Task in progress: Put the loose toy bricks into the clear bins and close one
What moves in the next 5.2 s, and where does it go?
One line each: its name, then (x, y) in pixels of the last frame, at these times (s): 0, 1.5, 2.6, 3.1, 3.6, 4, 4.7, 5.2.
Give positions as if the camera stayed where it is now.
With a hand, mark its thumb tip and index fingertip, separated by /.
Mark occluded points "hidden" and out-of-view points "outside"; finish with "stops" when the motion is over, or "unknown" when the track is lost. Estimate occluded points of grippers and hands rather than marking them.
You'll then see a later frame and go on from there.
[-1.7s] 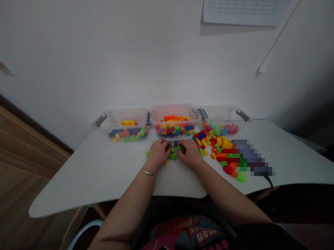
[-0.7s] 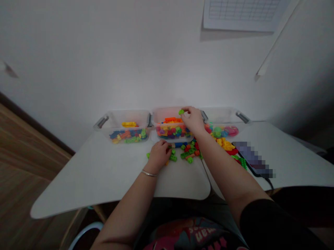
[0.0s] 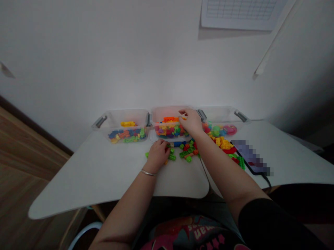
small white brick: hidden hidden (189, 130) (188, 103) hidden hidden hidden hidden
right hand: (180, 117)/(179, 113) (176, 149)/(174, 148) (190, 134)/(191, 127) (187, 107)/(189, 102) (187, 114)/(187, 108) (190, 120)/(192, 111) (179, 148)/(179, 144) (179, 150)/(177, 146)

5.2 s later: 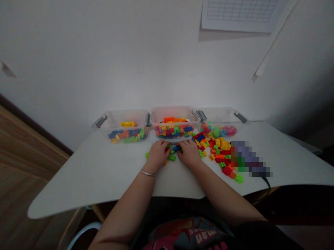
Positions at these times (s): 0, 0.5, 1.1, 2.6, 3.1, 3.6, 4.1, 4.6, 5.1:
blue brick: (176, 149) (175, 146) (169, 139) hidden hidden hidden hidden hidden hidden
small lime green brick: hidden hidden hidden hidden hidden hidden hidden (179, 148) (156, 115)
left hand: (170, 149)/(170, 143) (171, 149)/(173, 145) (165, 143)/(165, 138) (166, 137)/(165, 135) (168, 149)/(168, 145) (176, 153)/(176, 147) (177, 151)/(177, 149) (176, 150)/(180, 147) (157, 119)/(157, 113)

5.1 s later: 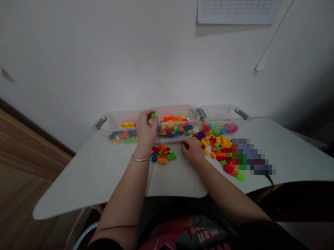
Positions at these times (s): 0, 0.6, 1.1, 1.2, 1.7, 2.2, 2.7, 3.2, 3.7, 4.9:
small lime green brick: (154, 115) (162, 113) hidden hidden hidden hidden hidden hidden hidden hidden
small yellow brick: hidden hidden hidden hidden hidden hidden hidden (171, 146) (169, 139) hidden
left hand: (155, 118)/(155, 113) (163, 115)/(166, 111) (159, 119)/(163, 116) (162, 128)/(165, 126) (168, 149)/(167, 146) (170, 149)/(170, 145) (169, 149)/(169, 146) (171, 148)/(170, 146) (170, 140)/(169, 135) (160, 114)/(160, 112)

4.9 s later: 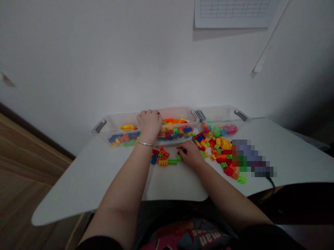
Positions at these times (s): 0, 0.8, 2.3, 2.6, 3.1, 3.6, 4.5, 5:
small lime green brick: hidden hidden hidden (180, 144) (187, 113) (184, 120) hidden hidden
left hand: (160, 116)/(160, 115) (169, 155)/(163, 145) (166, 155)/(165, 149) (166, 155)/(166, 149) stops
right hand: (180, 150)/(177, 149) (178, 150)/(176, 149) (175, 159)/(175, 156) (179, 145)/(178, 141) (185, 113)/(188, 111) (185, 117)/(184, 113) (170, 154)/(165, 148) (171, 152)/(168, 145)

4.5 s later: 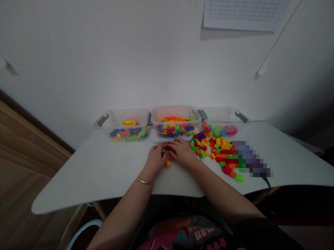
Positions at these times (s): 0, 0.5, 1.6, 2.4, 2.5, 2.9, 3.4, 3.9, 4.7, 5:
long red brick: hidden (167, 146) (174, 141) (178, 111) (175, 119) stops
yellow brick: hidden hidden hidden hidden hidden hidden (166, 158) (166, 158) (172, 152) (174, 151)
left hand: (164, 153)/(166, 143) (164, 153)/(166, 144) (169, 157)/(167, 146) (167, 154)/(166, 147) (167, 154)/(166, 147) (167, 153)/(166, 147) (164, 152)/(165, 147) (158, 148)/(161, 145) (163, 153)/(168, 148) (164, 153)/(168, 147)
right hand: (171, 151)/(166, 145) (172, 149)/(169, 142) (178, 144)/(176, 139) (179, 114)/(182, 110) (178, 116)/(181, 113) (185, 117)/(185, 112) (174, 156)/(171, 149) (174, 155)/(170, 150) (172, 156)/(173, 151) (172, 155)/(173, 149)

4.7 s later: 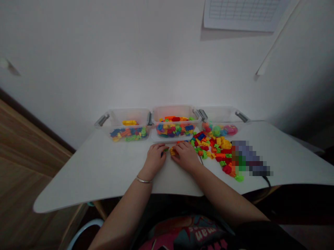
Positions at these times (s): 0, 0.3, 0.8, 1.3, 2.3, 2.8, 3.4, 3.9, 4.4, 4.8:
yellow brick: (173, 151) (174, 150) (172, 149) (173, 150) (193, 110) (183, 118) stops
small orange brick: hidden hidden hidden hidden (167, 150) (165, 150) (166, 149) (168, 149) (170, 149) (177, 147)
left hand: (164, 153)/(168, 148) (165, 153)/(169, 147) (167, 154)/(170, 143) (171, 153)/(171, 147) (169, 153)/(170, 147) (167, 152)/(167, 148) (169, 151)/(168, 148) (170, 152)/(169, 150) (170, 153)/(168, 141) (161, 150)/(160, 145)
right hand: (173, 156)/(173, 151) (173, 155)/(174, 149) (176, 151)/(174, 148) (176, 153)/(172, 147) (191, 115)/(194, 108) (187, 112)/(187, 107) (177, 147)/(171, 142) (169, 155)/(167, 151) (172, 153)/(169, 149) (176, 150)/(175, 147)

